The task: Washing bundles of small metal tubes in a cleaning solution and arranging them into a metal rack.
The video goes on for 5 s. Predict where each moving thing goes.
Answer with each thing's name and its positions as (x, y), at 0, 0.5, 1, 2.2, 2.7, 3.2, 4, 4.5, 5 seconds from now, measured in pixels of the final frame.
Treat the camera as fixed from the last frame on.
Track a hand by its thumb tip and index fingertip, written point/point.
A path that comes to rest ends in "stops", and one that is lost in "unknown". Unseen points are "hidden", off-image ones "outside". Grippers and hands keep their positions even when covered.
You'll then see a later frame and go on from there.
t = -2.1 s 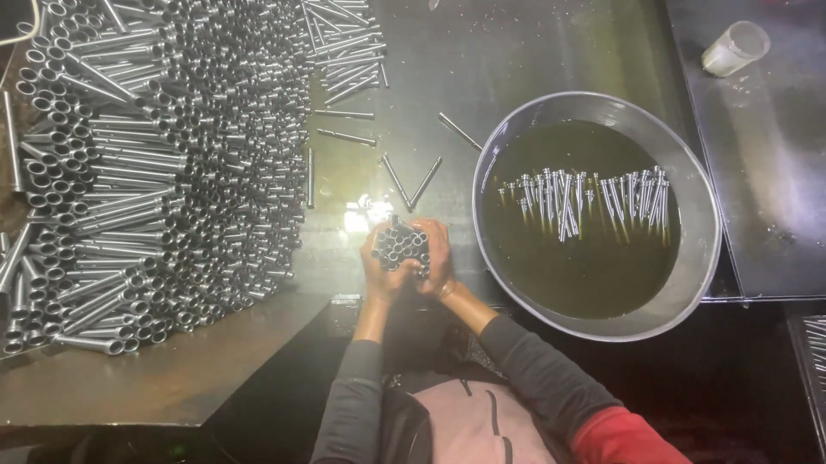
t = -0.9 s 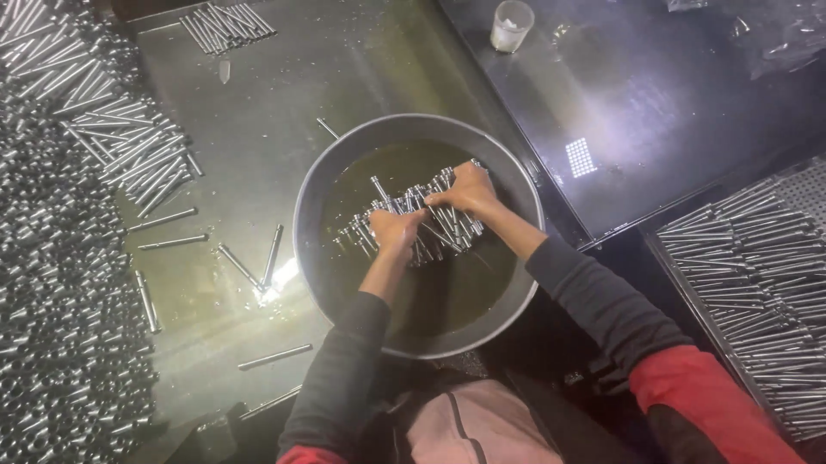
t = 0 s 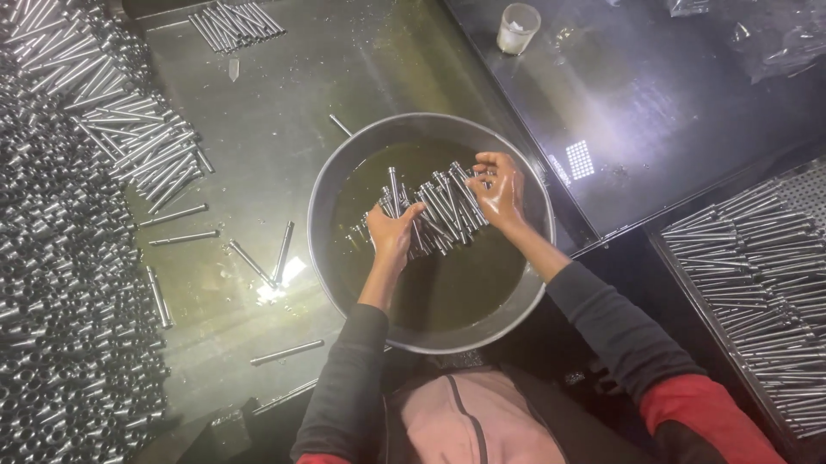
bundle of metal tubes: (436, 209) (417, 216) (430, 216) stops
small metal tube: (252, 263) (252, 263) (252, 263) (252, 263) (259, 239) (271, 275) (295, 332) hidden hidden
small metal tube: (283, 251) (283, 251) (283, 251) (283, 251) (283, 251) (274, 261) (285, 315) hidden hidden
small metal tube: (339, 125) (339, 125) (339, 125) (339, 125) (339, 125) (339, 125) (295, 53) (213, 226) hidden
small metal tube: (287, 352) (287, 352) (287, 352) (287, 352) (287, 352) (287, 352) (306, 340) hidden hidden
left hand: (414, 200)/(396, 208) (368, 236)/(350, 244) (366, 257)/(328, 231) (322, 217)/(328, 218) (262, 262)/(259, 254) (268, 277)/(266, 272) (291, 336)/(288, 334) (263, 338)/(239, 327) (254, 362)/(251, 357)
right hand: (465, 180)/(479, 158) (382, 246)/(385, 223) (407, 238)/(410, 219) (396, 265)/(403, 241) (383, 234)/(382, 228) (341, 129)/(343, 123) (306, 73)/(300, 70) (221, 251)/(216, 239) (142, 314)/(149, 304)

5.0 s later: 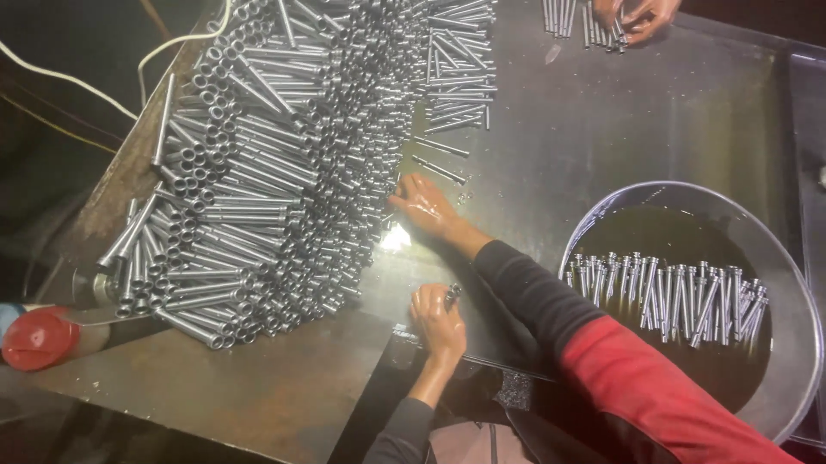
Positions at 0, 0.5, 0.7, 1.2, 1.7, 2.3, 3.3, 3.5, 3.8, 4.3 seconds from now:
bundle of metal tubes: hidden (483, 224) (512, 235) (527, 236) (484, 181) (455, 119) (499, 79) (514, 107) (497, 203) (506, 203)
small metal tube: (439, 170) (439, 170) (439, 170) (459, 162) hidden hidden hidden hidden hidden hidden
left hand: (449, 300)/(453, 295) (488, 223)/(479, 220) (473, 199)/(476, 192) (479, 158)/(476, 156) (460, 112)/(466, 75) (470, 72)/(470, 44) (499, 62)/(486, 61) (492, 92)/(496, 94) (473, 195)/(470, 196) (493, 200)/(496, 192)
right hand: (395, 203)/(398, 198) (477, 217)/(470, 212) (499, 217)/(494, 220) (528, 218)/(518, 219) (484, 157)/(487, 158) (464, 97)/(469, 133) (490, 83)/(493, 108) (493, 104)/(518, 116) (483, 204)/(515, 198) (480, 213)/(518, 203)

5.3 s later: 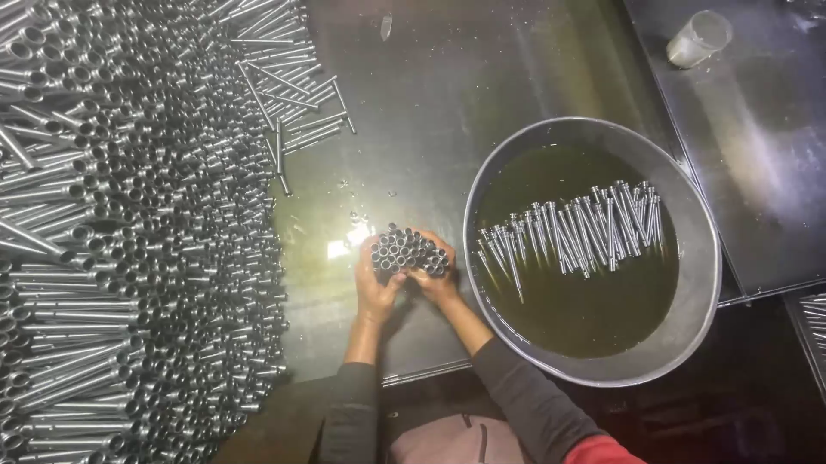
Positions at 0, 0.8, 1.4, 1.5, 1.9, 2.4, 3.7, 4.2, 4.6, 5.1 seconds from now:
bundle of metal tubes: (408, 253) (517, 245) (543, 242) (548, 239) (542, 236) (551, 239) (547, 246) (554, 246) (571, 238) (572, 241)
left hand: (407, 273)/(380, 231) (524, 228)/(493, 243) (555, 246)/(506, 247) (552, 245)/(498, 246) (531, 234)/(471, 227) (530, 223)/(488, 208) (589, 213)/(551, 172) (616, 212)/(578, 179) (641, 214)/(616, 189) (650, 218)/(618, 196)
right hand: (388, 264)/(404, 231) (509, 231)/(517, 234) (556, 224)/(577, 210) (567, 219)/(591, 208) (574, 207)/(595, 188) (606, 269)/(594, 269) (607, 247)/(588, 270) (630, 285)/(578, 283) (607, 312)/(592, 265) (587, 273)/(618, 275)

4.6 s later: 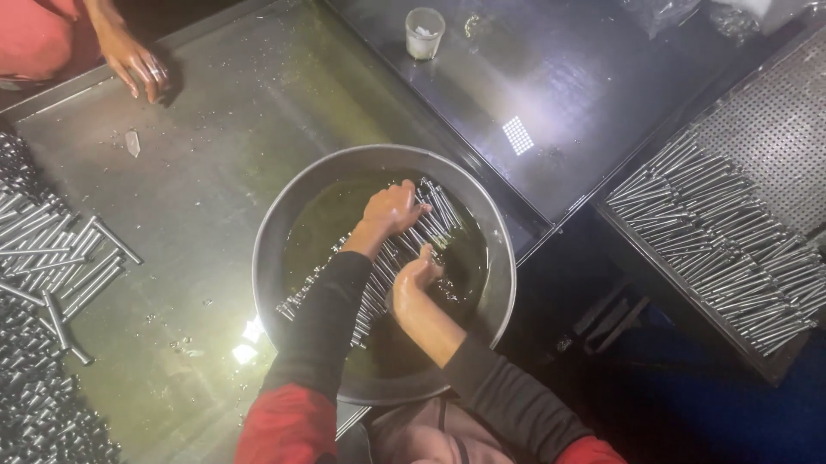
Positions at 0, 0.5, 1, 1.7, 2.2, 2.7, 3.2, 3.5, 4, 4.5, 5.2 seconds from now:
bundle of metal tubes: (394, 258) (399, 259) (405, 252) (376, 271) (372, 281) (365, 286) (356, 290) (356, 285) (368, 295) stops
left hand: (432, 211)/(409, 197) (446, 208)/(421, 197) (450, 191)/(427, 180) (398, 238)/(378, 222) (388, 244)/(374, 234) (373, 259)/(350, 239) (353, 270)/(328, 238) (356, 272)/(333, 244) (403, 299)/(422, 230) (426, 228)/(421, 204) (438, 250)/(434, 243)
right hand: (450, 308)/(428, 269) (418, 283)/(449, 268) (467, 286)/(462, 255) (428, 300)/(434, 285) (425, 270)/(438, 292) (411, 288)/(421, 305) (389, 306)/(402, 325) (374, 305)/(393, 320) (409, 273)/(409, 262) (417, 222)/(412, 228) (429, 261)/(409, 247)

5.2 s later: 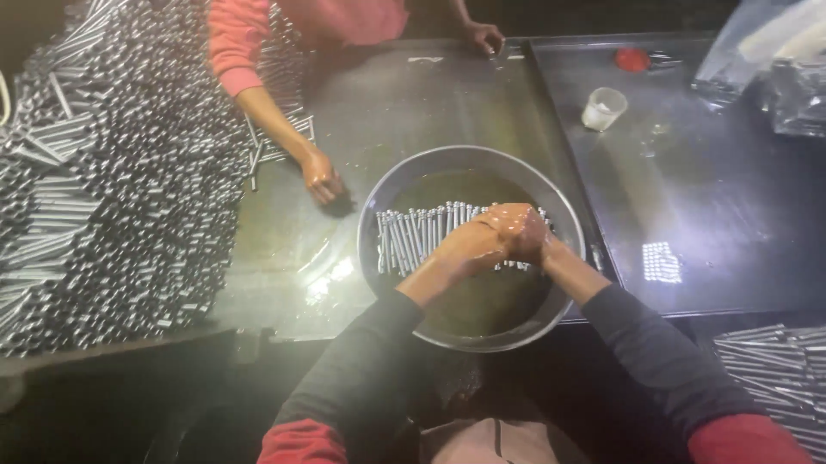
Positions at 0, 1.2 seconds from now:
left hand: (499, 244)/(500, 240) (420, 357)/(417, 335)
right hand: (486, 238)/(478, 222) (473, 188)/(466, 180)

